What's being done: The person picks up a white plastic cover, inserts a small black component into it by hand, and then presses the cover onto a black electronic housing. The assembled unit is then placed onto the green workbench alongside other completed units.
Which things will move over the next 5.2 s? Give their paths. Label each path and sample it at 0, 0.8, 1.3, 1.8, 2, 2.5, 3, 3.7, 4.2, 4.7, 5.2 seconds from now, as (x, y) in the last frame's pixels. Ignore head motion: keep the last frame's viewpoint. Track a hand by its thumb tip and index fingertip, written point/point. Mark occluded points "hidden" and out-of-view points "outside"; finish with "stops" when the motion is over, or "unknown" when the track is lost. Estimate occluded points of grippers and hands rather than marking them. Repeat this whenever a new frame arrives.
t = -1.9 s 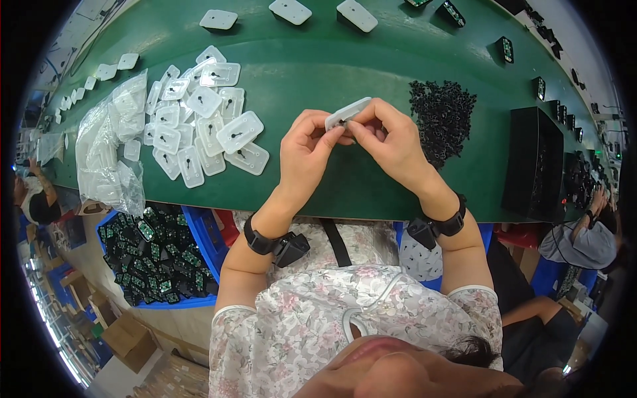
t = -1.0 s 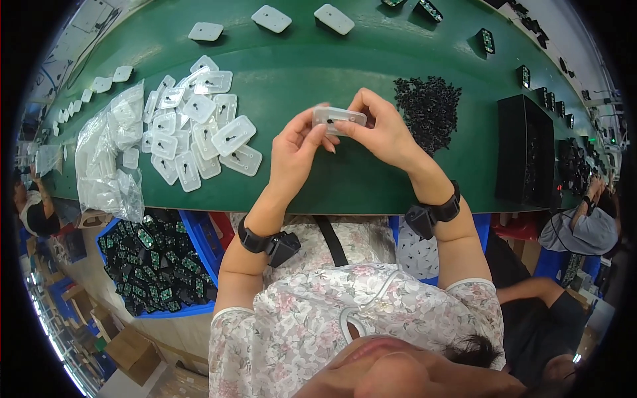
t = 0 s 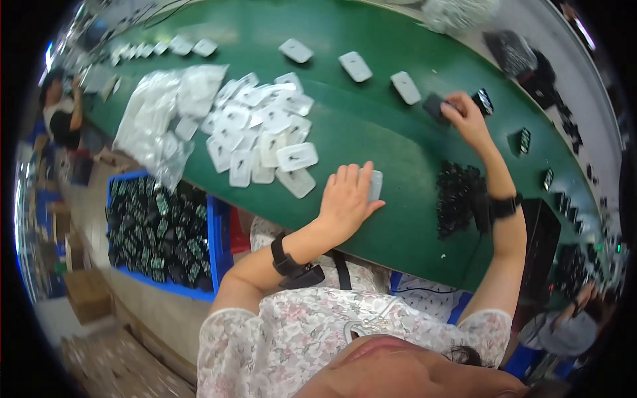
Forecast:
white plastic cover: (374, 186) (357, 177) (368, 175) (380, 174) (381, 157) (445, 104) (453, 98) (429, 90) stops
white plastic cover: hidden hidden hidden hidden hidden hidden hidden hidden hidden (363, 162) (384, 182)
black electronic housing: (436, 106) (371, 178) (366, 180) (377, 166) (373, 145) (418, 116) (443, 101) (423, 96) stops
left hand: (378, 202)/(365, 160) (337, 182)/(352, 156) (339, 189)/(362, 168) (360, 176)/(362, 154) (366, 164)/(365, 161) (289, 174)/(285, 160) (183, 132)/(182, 122) (173, 143)/(185, 122) (159, 125)/(157, 119) (355, 153)/(367, 144) (382, 165)/(384, 162)
right hand: (442, 106)/(444, 98) (387, 181)/(382, 162) (378, 187)/(370, 168) (384, 157)/(379, 144) (387, 165)/(385, 139) (451, 102)/(449, 87) (455, 97)/(452, 91) (459, 165)/(464, 155) (440, 161)/(449, 163) (408, 166)/(409, 157) (399, 171)/(401, 165)

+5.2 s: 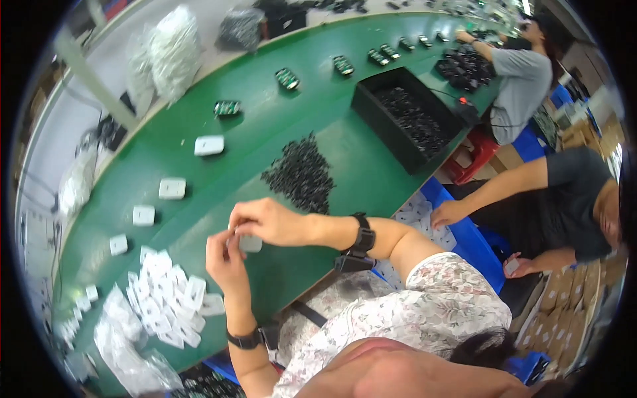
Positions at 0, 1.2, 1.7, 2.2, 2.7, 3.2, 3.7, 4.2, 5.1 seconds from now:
white plastic cover: (249, 242) (232, 220) (232, 224) (242, 229) (239, 233) (243, 244) (241, 244) hidden hidden
black electronic housing: (227, 108) (227, 108) (227, 108) (227, 108) (227, 108) (216, 131) (231, 180) (242, 247) (243, 237)
small black component: hidden (236, 227) (237, 230) (235, 232) (233, 233) (240, 242) (242, 240) hidden hidden
left hand: (233, 235)/(232, 232) (237, 233)/(235, 226) (238, 234)/(236, 234) (240, 236)/(241, 235) (218, 236)/(220, 230) (248, 240)/(225, 233) (241, 256)/(225, 231) (233, 272)/(228, 244) (244, 258)/(228, 236)
right hand: (239, 229)/(236, 224) (246, 224)/(248, 221) (240, 229)/(246, 223) (248, 230)/(250, 217) (209, 147)/(213, 125) (211, 137)/(210, 119) (241, 179)/(226, 168) (255, 241)/(234, 236) (251, 228)/(230, 224)

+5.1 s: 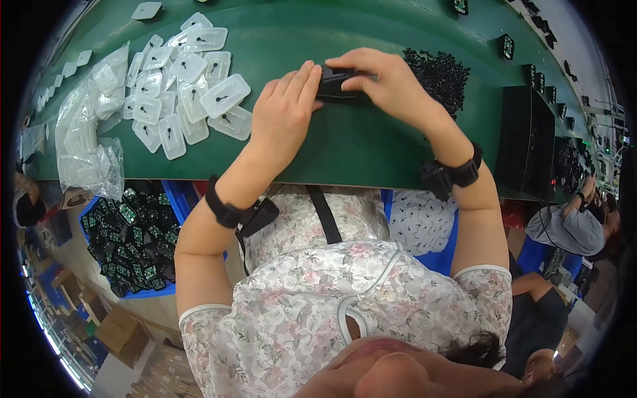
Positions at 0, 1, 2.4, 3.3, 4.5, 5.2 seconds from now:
white plastic cover: hidden hidden hidden (101, 114) (351, 57) (359, 77)
black electronic housing: (336, 83) hidden outside stops
left hand: (311, 102)/(321, 68) (118, 149)/(115, 139) (106, 132)/(97, 139) (100, 111)/(93, 100) (343, 56)/(351, 48) (353, 73)/(359, 66)
right hand: (351, 82)/(335, 59) outside (460, 35)/(449, 25) (440, 68)/(448, 48) (388, 56)/(381, 50) (372, 73)/(374, 67)

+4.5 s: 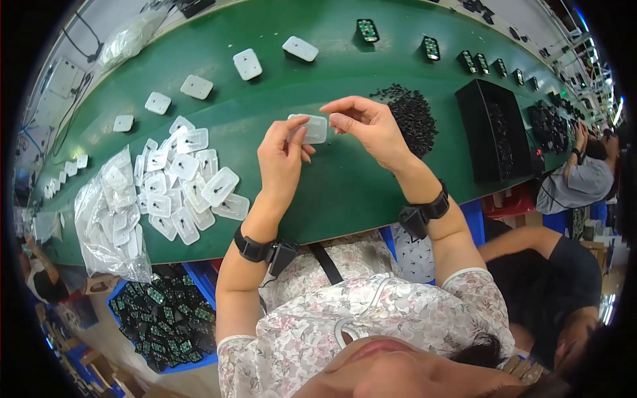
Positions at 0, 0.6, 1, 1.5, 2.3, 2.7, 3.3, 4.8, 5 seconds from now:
white plastic cover: (309, 128) (317, 141) (315, 132) (318, 126) (318, 129) (302, 151) (300, 145) (290, 147) (291, 126)
black electronic housing: (367, 31) (367, 31) (367, 31) (367, 31) (367, 31) (352, 29) (324, 121) (284, 139) (275, 127)
small black component: hidden (319, 136) (316, 135) (317, 137) (311, 131) (300, 149) hidden hidden hidden
left hand: (302, 130)/(307, 121) (314, 142)/(316, 135) (313, 138)/(312, 126) (315, 142)/(316, 140) (298, 132)/(297, 121) (290, 132)/(292, 132) (297, 160)/(285, 127) (280, 152)/(269, 143) (289, 148)/(283, 143)
right hand: (335, 119)/(328, 115) (328, 138)/(328, 132) (329, 137)/(331, 133) (323, 137)/(328, 139) (325, 126)/(329, 116) (338, 37)/(361, 23) (328, 123)/(323, 103) (290, 129)/(282, 117) (297, 119)/(289, 97)

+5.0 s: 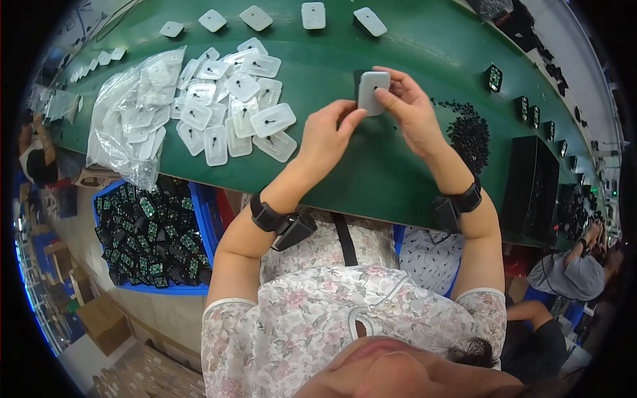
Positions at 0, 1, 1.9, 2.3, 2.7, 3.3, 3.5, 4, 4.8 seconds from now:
white plastic cover: (373, 93) (430, 37) stops
white plastic cover: hidden hidden (155, 97) (381, 112) (387, 125) (384, 104) (386, 105) (389, 103) (364, 115)
black electronic housing: (358, 86) (419, 42) stops
small black component: hidden hidden hidden (390, 104) (390, 104) (390, 108) (384, 110) (386, 109) (362, 107)
left hand: (358, 112)/(351, 106) (143, 111)/(131, 116) (140, 100)/(129, 98) (369, 102)/(379, 92) (379, 110)/(385, 105) (383, 112)/(381, 103) (382, 114)/(380, 110) (382, 111)/(383, 110) (350, 96)/(352, 90)
right hand: (380, 88)/(378, 67) (453, 27)/(454, 27) (426, 92)/(430, 91) (398, 103)/(395, 95) (395, 109)/(398, 106) (400, 115)/(404, 113) (395, 118)/(400, 115) (392, 115)/(400, 111) (446, 59)/(457, 57)

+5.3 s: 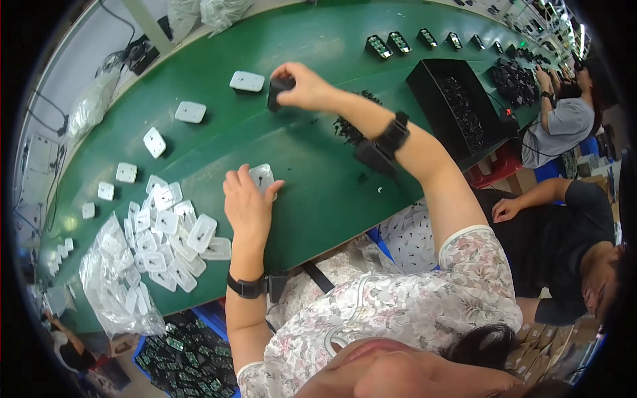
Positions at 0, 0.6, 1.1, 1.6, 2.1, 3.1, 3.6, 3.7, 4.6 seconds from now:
white plastic cover: (262, 179) (257, 194) (256, 189) (255, 184) (253, 180) (265, 87) (279, 65) (279, 64) (260, 79)
white plastic cover: hidden hidden hidden hidden hidden hidden (132, 301) (134, 293) (130, 251)
black electronic housing: (280, 91) (260, 176) (258, 193) (257, 194) (245, 173) (270, 96) (279, 72) (277, 73) (257, 89)
small black component: (262, 179) (255, 196) hidden hidden hidden hidden hidden hidden hidden
left hand: (270, 181)/(247, 167) (242, 202)/(229, 174) (245, 219)/(248, 191) (249, 218)/(246, 192) (245, 189)/(234, 180) (226, 218)/(210, 216) (137, 302)/(133, 298) (128, 298)/(123, 290) (121, 259)/(119, 255)
right hand: (278, 98)/(275, 77) (278, 171)/(259, 161) (276, 188)/(255, 183) (275, 187)/(254, 187) (254, 171)/(240, 156) (266, 84)/(259, 69) (279, 63)/(276, 58) (279, 61)/(277, 56) (318, 112)/(317, 106)

